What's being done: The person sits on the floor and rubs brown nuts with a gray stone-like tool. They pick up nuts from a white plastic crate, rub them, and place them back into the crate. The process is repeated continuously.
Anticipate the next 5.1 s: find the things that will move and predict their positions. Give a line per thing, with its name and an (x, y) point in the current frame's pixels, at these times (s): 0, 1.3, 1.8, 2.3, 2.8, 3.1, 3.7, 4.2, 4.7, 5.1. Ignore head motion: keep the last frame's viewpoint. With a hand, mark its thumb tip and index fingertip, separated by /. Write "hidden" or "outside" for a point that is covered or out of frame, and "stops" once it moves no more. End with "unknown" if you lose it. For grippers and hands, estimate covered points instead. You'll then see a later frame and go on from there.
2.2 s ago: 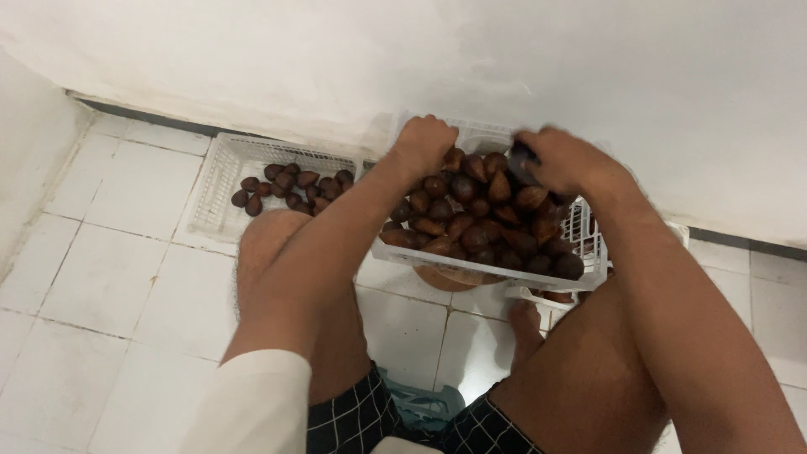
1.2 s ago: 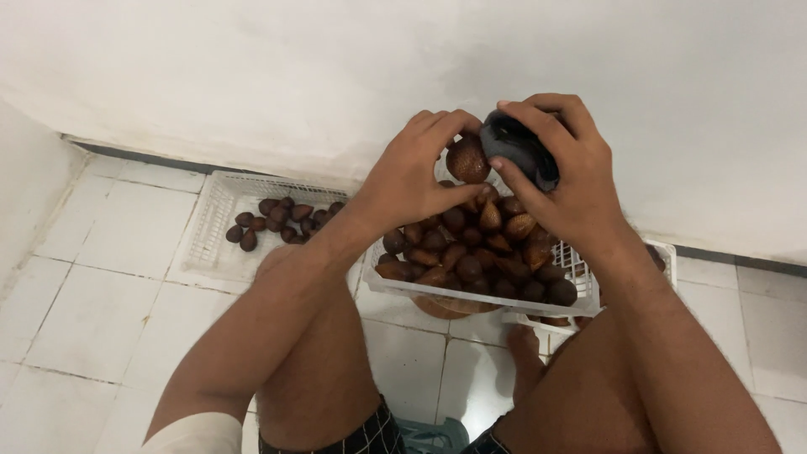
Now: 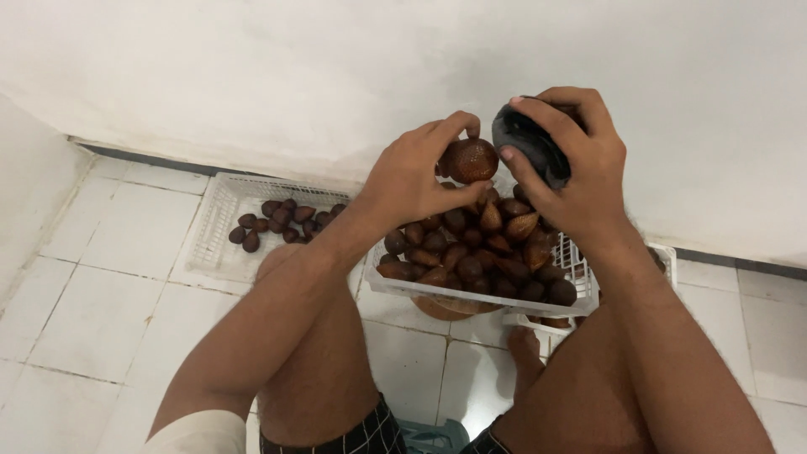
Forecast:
brown snake fruit: (470, 160) (479, 164) (473, 160) (472, 157) (471, 153) (472, 151) (470, 150) (472, 150) (478, 145) (477, 141)
folded gray cloth pad: (530, 145) (527, 140) (548, 136) (534, 147) (536, 144) (538, 143) (538, 144) (536, 147) (546, 142) (544, 141)
left hand: (490, 187)/(478, 139) (497, 194)/(485, 141) (488, 188)/(481, 135) (487, 187)/(484, 129) (488, 180)/(481, 127) (490, 178)/(479, 128) (490, 174)/(479, 128) (490, 174)/(481, 130) (494, 167)/(490, 124) (492, 159)/(488, 123)
right hand: (509, 142)/(517, 101) (506, 143)/(510, 101) (533, 132)/(533, 97) (510, 148)/(509, 112) (509, 147)/(513, 111) (512, 145)/(513, 109) (511, 146)/(513, 110) (509, 149)/(511, 112) (520, 141)/(527, 101) (518, 143)/(522, 105)

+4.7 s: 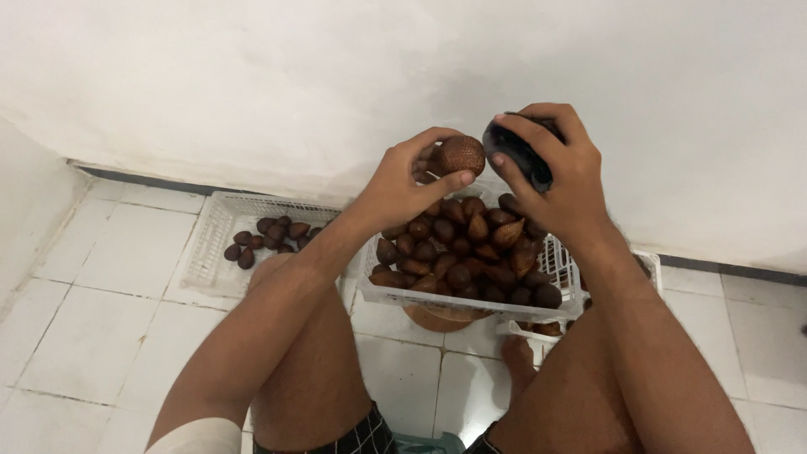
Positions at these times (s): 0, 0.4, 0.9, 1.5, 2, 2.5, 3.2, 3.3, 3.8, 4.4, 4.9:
folded gray cloth pad: (520, 151) (518, 150) (516, 152) (518, 150) (527, 148) (508, 169) (522, 151) (520, 157) (520, 156) (513, 161) (508, 157)
left hand: (474, 175)/(469, 137) (472, 168)/(468, 137) (473, 168)/(469, 139) (474, 174)/(467, 140) (472, 178)/(467, 138) (476, 196)/(466, 152) (467, 184)/(455, 138) (471, 187)/(460, 138) (472, 191)/(462, 143) (465, 192)/(462, 143) (463, 194)/(468, 147)
right hand: (496, 151)/(500, 116) (494, 153)/(496, 119) (495, 153)/(493, 120) (497, 151)/(496, 119) (507, 145)/(509, 109) (485, 175)/(484, 131) (508, 148)/(509, 113) (500, 154)/(504, 114) (501, 155)/(502, 117) (493, 161)/(493, 121) (492, 161)/(486, 120)

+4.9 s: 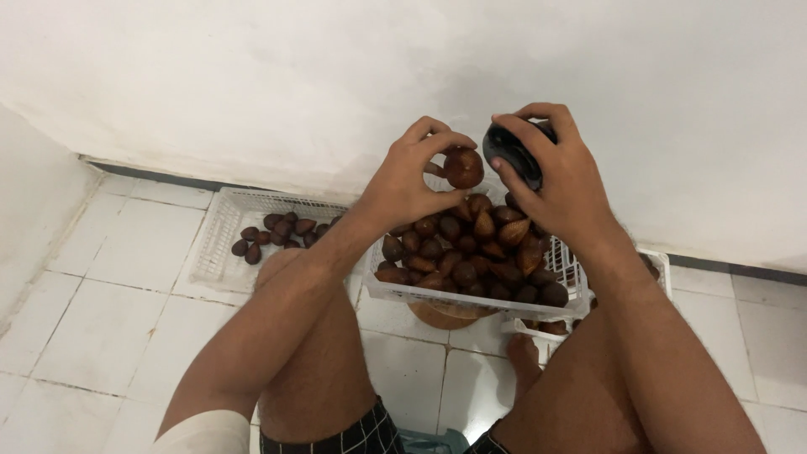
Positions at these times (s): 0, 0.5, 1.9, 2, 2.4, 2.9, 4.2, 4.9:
brown snake fruit: (463, 168) (469, 175) (512, 167) (503, 171) (522, 152) (531, 146) (526, 152) (526, 166)
folded gray cloth pad: (516, 154) (503, 154) (468, 176) (460, 180) (474, 167) (476, 162) (457, 171) (467, 156)
left hand: (470, 191)/(476, 144) (472, 202)/(462, 123) (486, 189)/(474, 142) (473, 188)/(464, 148) (484, 165)/(482, 134) (478, 159)/(482, 130) (460, 185)/(457, 152) (463, 158)/(464, 125)
right hand: (499, 157)/(494, 116) (479, 198)/(471, 151) (506, 188)/(522, 140) (499, 191)/(502, 145) (513, 174)/(528, 127) (518, 164)/(535, 119) (508, 170)/(540, 129) (515, 188)/(527, 150)

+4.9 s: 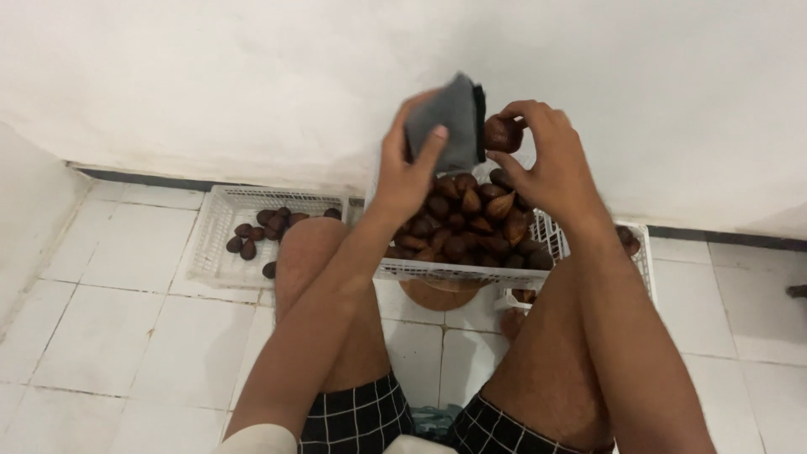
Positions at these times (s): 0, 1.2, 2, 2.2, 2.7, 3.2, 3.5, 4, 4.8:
brown snake fruit: (502, 134) (493, 113) (505, 122) (506, 121) (489, 138) (488, 146) (486, 132) (496, 139) (489, 135)
folded gray cloth pad: (446, 125) (440, 137) (450, 143) (455, 145) (433, 142) (445, 147) (438, 150) (445, 148) (438, 147)
left hand: (443, 125)/(442, 97) (441, 143)/(438, 109) (452, 148)/(453, 113) (461, 152)/(460, 115) (431, 161)/(430, 121) (461, 163)/(453, 123) (452, 170)/(444, 129) (442, 163)/(446, 127) (446, 148)/(454, 118)
right hand: (493, 155)/(502, 118) (486, 131)/(501, 88) (494, 139)/(504, 101) (494, 136)/(505, 97) (474, 158)/(488, 117) (484, 166)/(472, 126) (496, 147)/(488, 110) (496, 138)/(503, 120) (478, 156)/(480, 120)

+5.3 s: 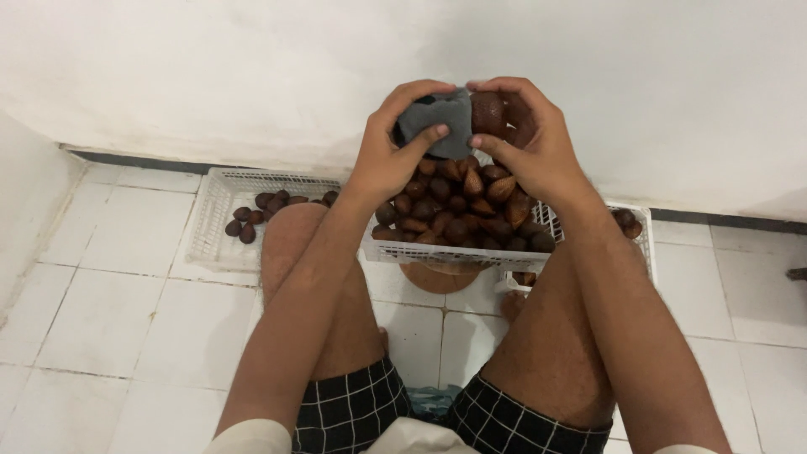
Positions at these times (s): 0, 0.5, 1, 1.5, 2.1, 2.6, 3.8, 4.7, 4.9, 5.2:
brown snake fruit: (488, 112) (482, 107) (485, 110) (487, 111) (489, 110) (472, 117) (448, 113) (370, 122) (338, 138) (327, 160)
folded gray cloth pad: (435, 122) (431, 117) (431, 117) (432, 120) (433, 119) (424, 113) (448, 115) (416, 86) (395, 138) (367, 148)
left hand: (445, 121)/(450, 91) (441, 114)/(443, 85) (437, 115)/(441, 85) (439, 119)/(441, 88) (439, 117)/(442, 88) (437, 117)/(441, 85) (455, 135)/(444, 83) (383, 149)/(362, 105) (356, 163)/(334, 118) (353, 185)/(328, 139)
right hand: (468, 138)/(478, 91) (476, 132)/(478, 91) (508, 100)/(480, 72) (484, 125)/(475, 102) (480, 121)/(477, 101) (481, 119)/(473, 95) (473, 123)/(467, 86) (393, 125)/(395, 67) (402, 128)/(399, 104) (348, 187)/(355, 135)

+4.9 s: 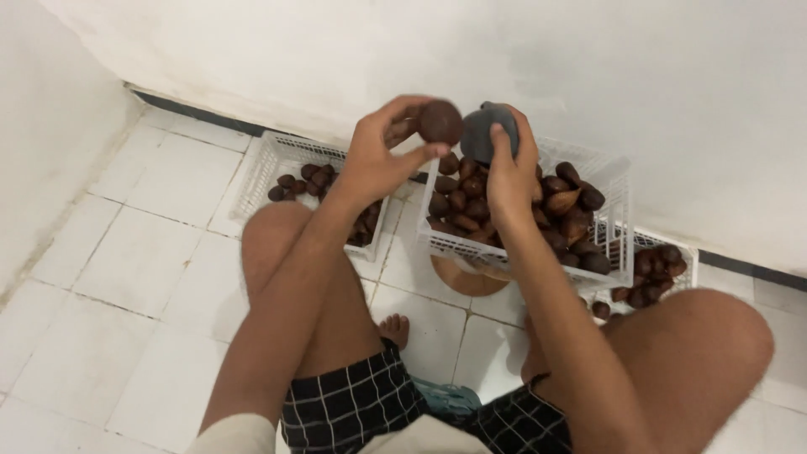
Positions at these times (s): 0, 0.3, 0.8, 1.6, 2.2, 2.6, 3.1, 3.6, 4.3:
brown snake fruit: (439, 122) (425, 143) (416, 165) (405, 166) (397, 167) (403, 160) (397, 161) (446, 144) (526, 141)
folded gray cloth pad: (488, 132) (478, 138) (452, 169) (426, 168) (433, 164) (445, 167) (449, 151) (499, 131) (608, 145)
left hand: (452, 151)/(438, 102) (445, 172)/(432, 122) (427, 186)/(428, 145) (422, 195)/(416, 157) (420, 185)/(403, 149) (404, 146)/(420, 142) (386, 132)/(418, 157) (446, 144)/(453, 122) (532, 167)/(532, 119)
right hand: (500, 123)/(499, 99) (449, 174)/(469, 122) (449, 170)/(453, 142) (408, 190)/(404, 155) (414, 183)/(416, 149) (422, 188)/(432, 154) (428, 162)/(435, 129) (477, 140)/(485, 106) (594, 151)/(601, 117)

